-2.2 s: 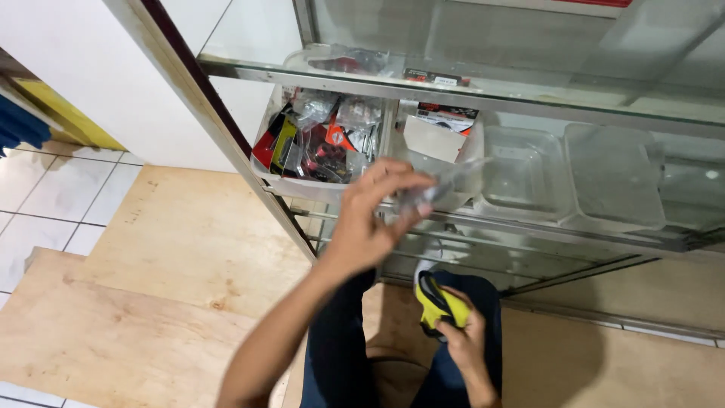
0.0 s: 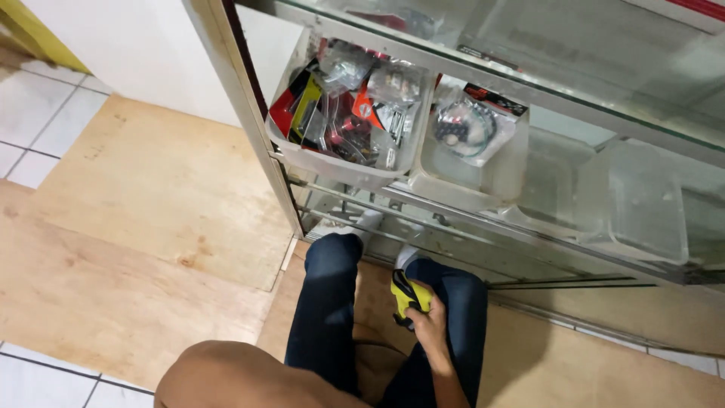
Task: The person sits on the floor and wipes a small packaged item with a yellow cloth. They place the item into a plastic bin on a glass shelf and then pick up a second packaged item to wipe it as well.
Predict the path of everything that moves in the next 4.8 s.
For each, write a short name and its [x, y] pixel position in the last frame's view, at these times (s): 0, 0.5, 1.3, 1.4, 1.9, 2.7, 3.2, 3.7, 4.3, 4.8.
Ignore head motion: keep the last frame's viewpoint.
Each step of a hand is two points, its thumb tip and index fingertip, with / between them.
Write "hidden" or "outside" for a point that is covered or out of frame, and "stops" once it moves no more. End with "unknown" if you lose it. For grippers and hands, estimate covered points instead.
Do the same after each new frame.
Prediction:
yellow cloth with black edge: [409, 298] [408, 301] [411, 303] [411, 303] [409, 301] [468, 310] [515, 313] [446, 344] [441, 339] [458, 305]
red-carded packet of bolts: hidden hidden hidden hidden [313, 143] [443, 273] [447, 282] [441, 272] [450, 268] [459, 262]
left hand: [326, 382]/[343, 378] [352, 123]/[333, 112] [353, 99]/[331, 88] [350, 100]/[326, 82] [336, 168]/[317, 129] [436, 280]/[440, 237] [413, 268]/[439, 240] [410, 252]/[438, 227] [422, 246]/[449, 223] [429, 247]/[459, 226]
right hand: [407, 309]/[408, 284] [406, 311]/[407, 286] [410, 313]/[411, 287] [410, 314]/[411, 287] [407, 311]/[408, 284] [465, 330]/[470, 302] [494, 334]/[508, 304] [454, 362]/[443, 328] [449, 351]/[442, 326] [452, 316]/[447, 292]

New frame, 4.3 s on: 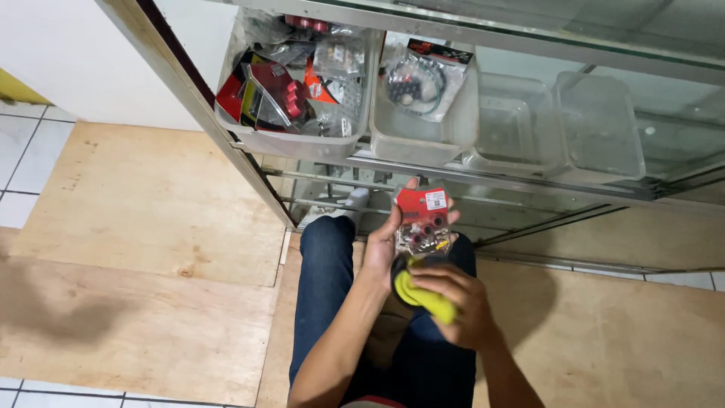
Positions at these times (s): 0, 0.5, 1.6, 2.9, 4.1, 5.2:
yellow cloth with black edge: [421, 290] [433, 255] [457, 236] [463, 217] [432, 271] [418, 267]
left hand: [391, 203]/[417, 178] [399, 204]/[427, 179] [395, 207]/[422, 183] [396, 208]/[430, 190] [390, 202]/[418, 183] [391, 199]/[421, 179]
right hand: [431, 300]/[420, 278] [429, 267]/[419, 244] [451, 259]/[452, 227] [459, 241]/[458, 207] [445, 277]/[430, 249] [418, 272]/[416, 258]

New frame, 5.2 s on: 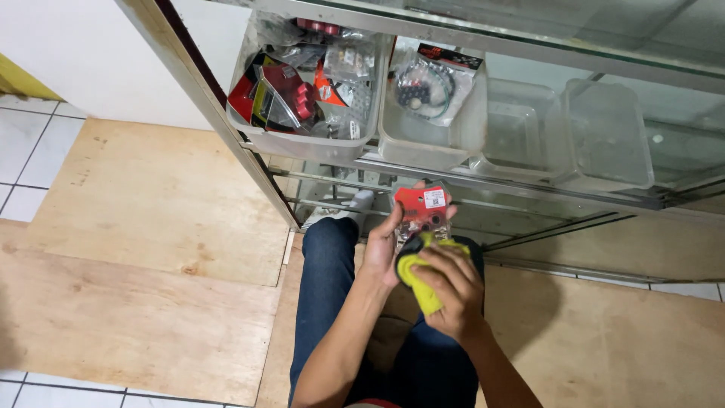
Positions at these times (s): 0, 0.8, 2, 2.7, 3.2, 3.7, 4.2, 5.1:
yellow cloth with black edge: [421, 272] [413, 287] [414, 244] [409, 243] [484, 218] [408, 269] [418, 241] [415, 252]
red-carded packet of bolts: [421, 215] [424, 218] [430, 213] [432, 214] [430, 233] [425, 226] [440, 214] [429, 213]
left hand: [394, 203]/[425, 184] [390, 200]/[423, 179] [393, 207]/[428, 191] [376, 206]/[429, 196] [387, 206]/[435, 195] [391, 211]/[425, 196] [397, 210]/[429, 191] [396, 206]/[426, 187]
right hand: [421, 277]/[419, 262] [424, 296]/[415, 272] [422, 260]/[409, 233] [414, 265]/[400, 239] [479, 241]/[476, 207] [414, 287]/[404, 262] [424, 258]/[416, 229] [416, 267]/[409, 237]

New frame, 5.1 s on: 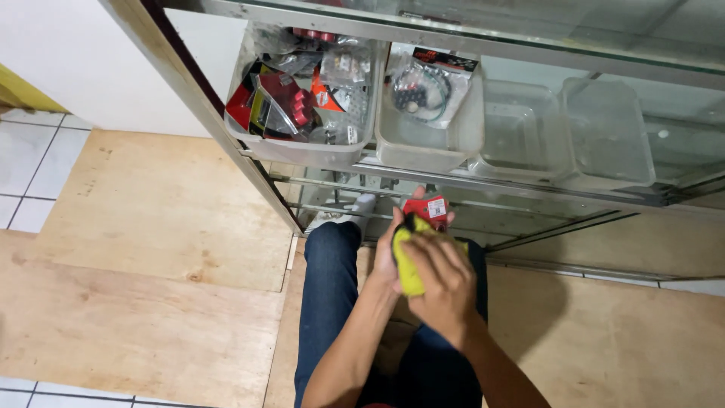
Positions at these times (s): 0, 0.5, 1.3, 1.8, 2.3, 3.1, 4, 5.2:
yellow cloth with black edge: [412, 254] [455, 217] [456, 213] [428, 287] [427, 279] [417, 286] [461, 290] [441, 257]
red-carded packet of bolts: [427, 214] [424, 227] [427, 229] [411, 219] [420, 214] [415, 213] [417, 219] [431, 211]
left hand: [394, 208]/[424, 188] [400, 201]/[433, 186] [403, 206]/[433, 186] [376, 198]/[411, 178] [390, 201]/[434, 194] [382, 199]/[423, 186] [388, 201]/[419, 178] [405, 208]/[436, 192]
right hand: [414, 268]/[407, 239] [459, 244]/[458, 206] [461, 234]/[461, 201] [434, 291]/[433, 266] [418, 287]/[414, 271] [424, 287]/[418, 265] [456, 309]/[452, 273] [434, 264]/[435, 245]

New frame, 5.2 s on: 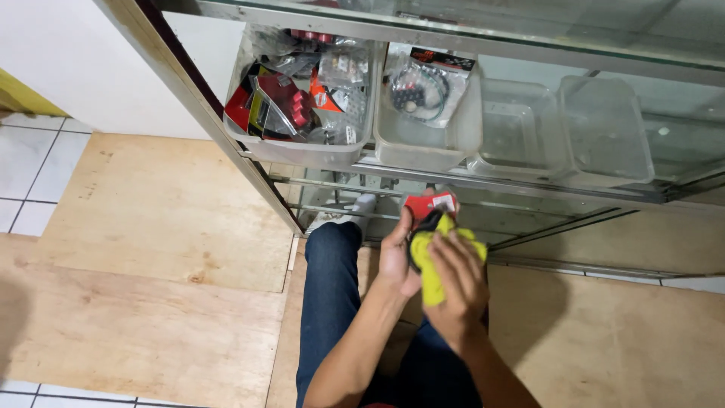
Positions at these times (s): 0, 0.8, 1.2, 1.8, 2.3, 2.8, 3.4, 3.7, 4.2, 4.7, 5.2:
yellow cloth with black edge: [437, 256] [421, 274] [454, 213] [484, 229] [408, 283] [438, 234] [483, 255] [427, 271] [446, 248] [487, 265] [437, 314]
red-carded packet of bolts: [428, 211] [425, 217] [427, 228] [427, 231] [432, 227] [416, 233] [421, 224] [417, 210] [417, 224] [427, 227] [420, 225]
left hand: [402, 208]/[433, 192] [393, 200]/[424, 184] [406, 209]/[437, 190] [385, 205]/[433, 194] [382, 206]/[436, 199] [399, 206]/[439, 206] [396, 203]/[423, 180] [387, 201]/[415, 177] [399, 208]/[427, 184] [403, 210]/[428, 184] [388, 205]/[416, 181]
right hand: [431, 264]/[431, 245] [417, 283]/[414, 265] [457, 242]/[458, 205] [475, 256]/[475, 220] [422, 294]/[410, 265] [442, 252]/[436, 223] [465, 268]/[472, 242] [414, 278]/[408, 260] [446, 263]/[442, 238] [470, 284]/[474, 256] [440, 325]/[434, 300]

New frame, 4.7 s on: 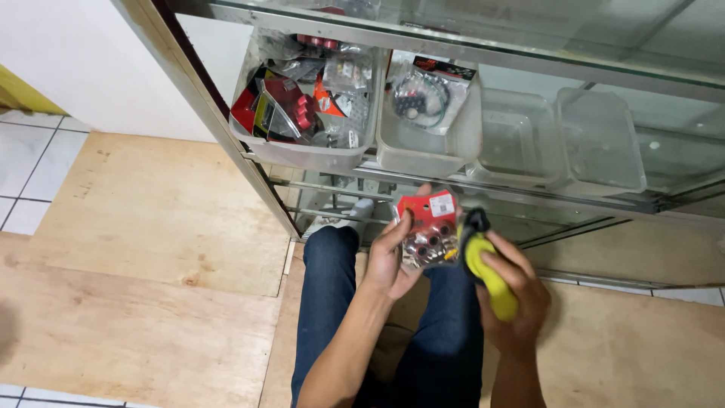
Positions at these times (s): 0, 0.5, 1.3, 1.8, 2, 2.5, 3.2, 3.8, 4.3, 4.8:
yellow cloth with black edge: [487, 266] [437, 315] [480, 289] [427, 317] [486, 270] [450, 307] [436, 304] [440, 276] [446, 280] [471, 250]
red-carded packet of bolts: [428, 228] [421, 226] [417, 226] [416, 226] [421, 226] [422, 228] [431, 244] [422, 233] [421, 238] [425, 256]
left hand: [406, 211]/[430, 187] [391, 206]/[419, 183] [393, 210]/[418, 185] [389, 211]/[411, 186] [395, 215]/[416, 189] [401, 218]/[418, 196] [425, 256]/[421, 195] [382, 221]/[431, 195] [378, 219]/[433, 203] [393, 220]/[448, 210]
right hand: [470, 285]/[475, 257] [440, 326]/[435, 300] [459, 298]/[466, 272] [428, 327]/[424, 298] [470, 287]/[481, 259] [451, 322]/[461, 271] [436, 313]/[434, 268] [437, 283]/[427, 264] [443, 295]/[431, 276] [459, 269]/[447, 245]

